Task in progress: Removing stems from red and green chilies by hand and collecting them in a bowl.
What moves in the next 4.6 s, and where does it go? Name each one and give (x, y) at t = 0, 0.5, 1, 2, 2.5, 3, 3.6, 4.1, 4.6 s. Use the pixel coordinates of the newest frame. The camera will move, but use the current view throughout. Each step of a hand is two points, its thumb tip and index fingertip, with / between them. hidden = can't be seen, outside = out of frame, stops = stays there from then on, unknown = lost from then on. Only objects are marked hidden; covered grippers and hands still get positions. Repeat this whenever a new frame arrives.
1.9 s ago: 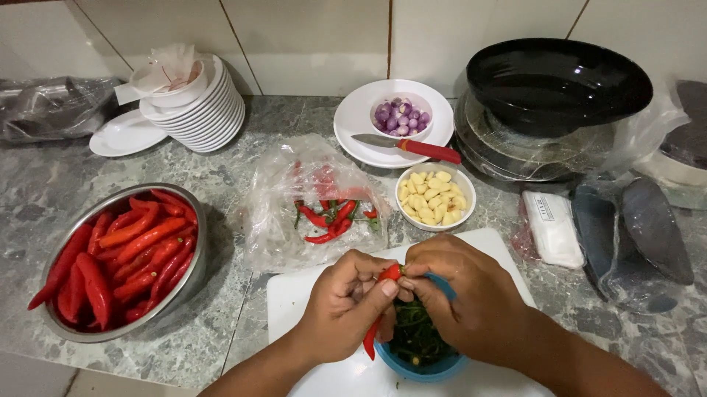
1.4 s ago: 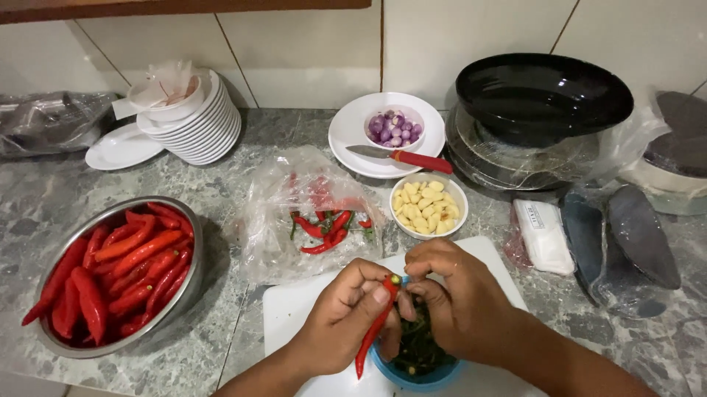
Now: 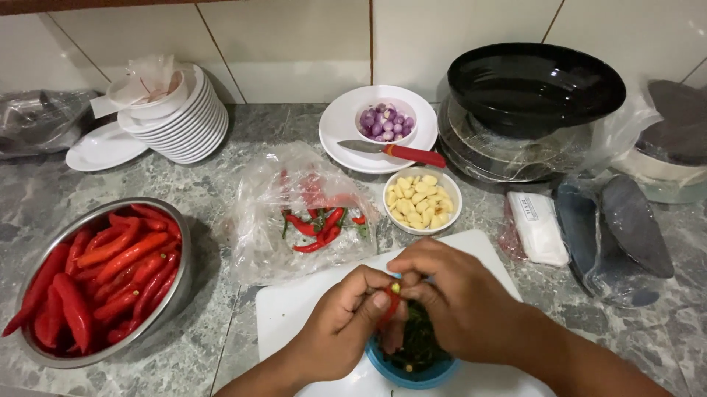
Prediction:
slender red chili: (389, 305) (384, 293) (382, 305) (134, 321) (129, 314) stops
plump red chili: hidden hidden hidden hidden hidden (322, 243) (407, 303) (414, 320) (421, 342)
green chili stem: hidden hidden hidden hidden hidden (327, 227) (430, 302) (442, 327) (468, 303)
left hand: (386, 297)/(395, 298) (385, 300)/(389, 284) (397, 321)/(401, 292) (116, 334)/(114, 322) (313, 234)/(314, 225) (325, 253)/(328, 250) (418, 317)/(423, 284) (412, 337)/(414, 305) (417, 356)/(425, 338)
right hand: (408, 282)/(394, 270) (418, 286)/(408, 275) (432, 282)/(431, 288) (491, 271)/(486, 245) (496, 270)/(485, 256) (465, 305)/(450, 285) (440, 340)/(443, 305) (449, 328)/(446, 327) (433, 350)/(451, 364)

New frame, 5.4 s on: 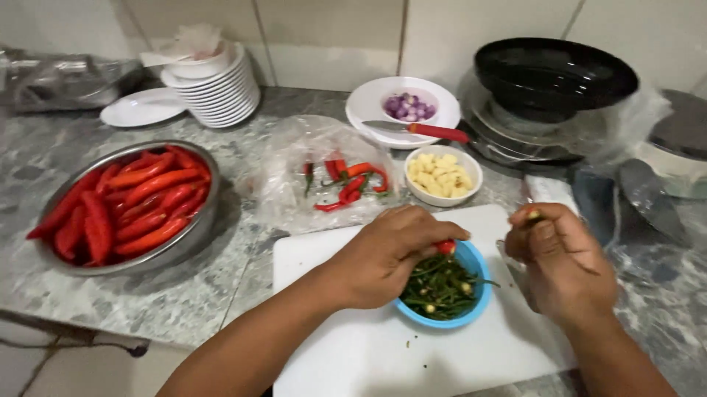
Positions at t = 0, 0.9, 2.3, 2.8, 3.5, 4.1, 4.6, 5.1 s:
plump red chili: (442, 247) (409, 198) (131, 135) (69, 211) hidden hidden hidden hidden
curved orange-red chili: (362, 169) (362, 169) (362, 169) (362, 169) (362, 169) (374, 172) (382, 187) (340, 191)
green chili stem: (534, 216) (472, 194) hidden hidden hidden hidden hidden hidden
green chili stem: hidden hidden hidden hidden hidden hidden (371, 198) (355, 199)
left hand: (413, 248)/(464, 236) (399, 207)/(410, 193) (143, 154)/(134, 128) (79, 217)/(71, 203) (185, 219)/(186, 206) (362, 185)/(357, 180) (363, 196)/(370, 188) (329, 204)/(349, 179)
right hand: (541, 225)/(520, 220) (468, 211)/(469, 182) (507, 196)/(511, 205) (515, 191)/(515, 203) (511, 197)/(512, 205) (517, 187)/(517, 210) (513, 190)/(509, 210) (505, 196)/(516, 219)

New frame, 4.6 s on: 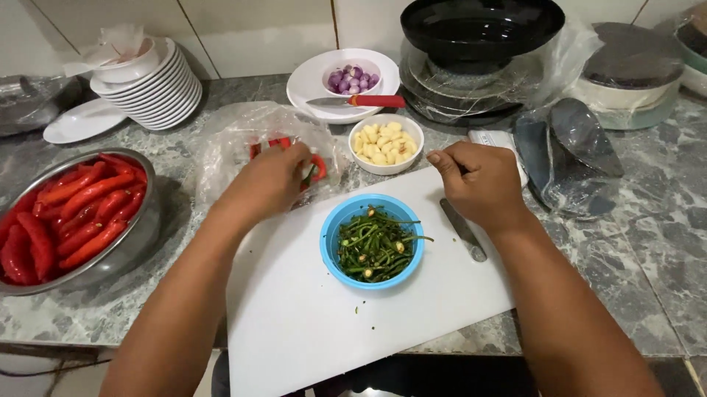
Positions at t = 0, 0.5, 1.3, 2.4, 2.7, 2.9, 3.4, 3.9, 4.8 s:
curved orange-red chili: (315, 164) (265, 174) (325, 184) (340, 223) (320, 209) (256, 167) (61, 223) (58, 257) (58, 257)
green chili stem: (308, 176) (284, 180) (373, 186) (365, 226) (376, 183) (368, 205) hidden hidden hidden
left hand: (298, 176)/(306, 167) (256, 189)/(276, 161) (322, 190)/(335, 186) (337, 228)/(365, 222) (316, 211)/(352, 205) (258, 174)/(278, 156) (43, 235)/(72, 223) (56, 271)/(31, 231) (281, 181)/(275, 170)
right hand: (438, 147)/(440, 167) (430, 154)/(446, 175) (420, 162)/(415, 147) (364, 223)/(371, 233) (385, 196)/(364, 181) (383, 214)/(376, 189) (369, 214)/(367, 197) (370, 208)/(373, 195) (378, 193)/(382, 187)

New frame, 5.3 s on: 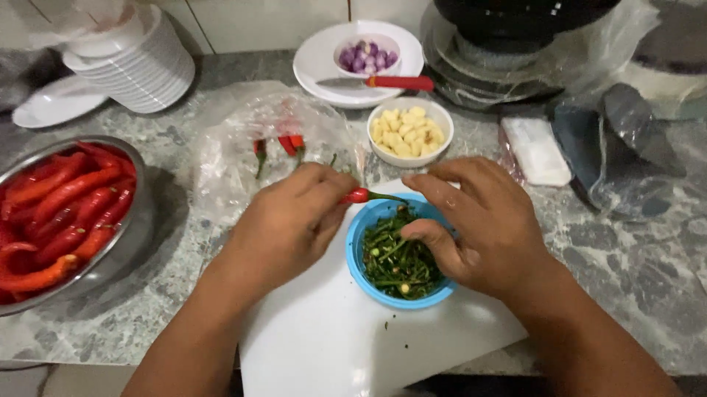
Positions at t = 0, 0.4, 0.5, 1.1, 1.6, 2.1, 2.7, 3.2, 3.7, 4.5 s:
bright red chili: (353, 196) (387, 217) (387, 224) (389, 235) (302, 152) (81, 140) (105, 158) (124, 174) stops
orange-tipped red chili: (297, 141) (297, 141) (297, 141) (297, 141) (297, 141) (297, 141) (297, 141) (297, 141) (298, 147) (299, 161)
green chili stem: (386, 197) (400, 210) (405, 214) (413, 223) (401, 215) hidden hidden hidden hidden hidden
green chili stem: hidden (298, 160) (298, 160) (298, 160) (298, 160) (298, 160) (298, 160) hidden hidden (314, 126)
left hand: (342, 207)/(355, 184) (383, 229)/(392, 201) (386, 236)/(395, 215) (389, 234)/(399, 227) (302, 162)/(314, 138) (83, 145)/(54, 132) (125, 142)/(120, 147) (297, 178)/(294, 174) (282, 160)/(296, 155) (316, 157)/(308, 166)
right hand: (406, 230)/(411, 181) (413, 212)/(416, 226) (421, 216)/(408, 226) (421, 220)/(412, 240) (403, 226)/(400, 215) (411, 205)/(407, 194) (416, 198)/(413, 196) (419, 197)/(416, 195) (421, 196)/(419, 195) (421, 200)/(415, 186)

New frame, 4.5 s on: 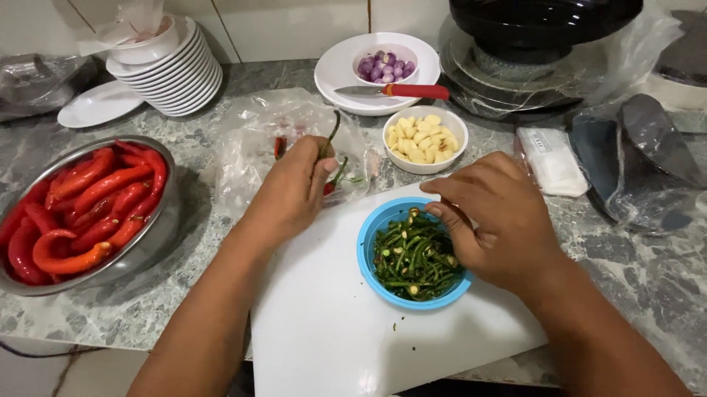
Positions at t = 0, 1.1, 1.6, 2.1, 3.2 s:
orange-tipped red chili: (317, 163) (409, 231) (384, 229) (245, 112) (84, 151)
green chili stem: (333, 130) (418, 214) (427, 213) hidden hidden
left hand: (333, 159)/(325, 168) (406, 244)/(406, 218) (389, 250)/(393, 225) (221, 132)/(234, 91) (46, 173)/(65, 172)
right hand: (432, 203)/(427, 189) (420, 236)/(437, 249) (438, 218)/(411, 217) (413, 239)/(410, 225) (422, 228)/(417, 212)

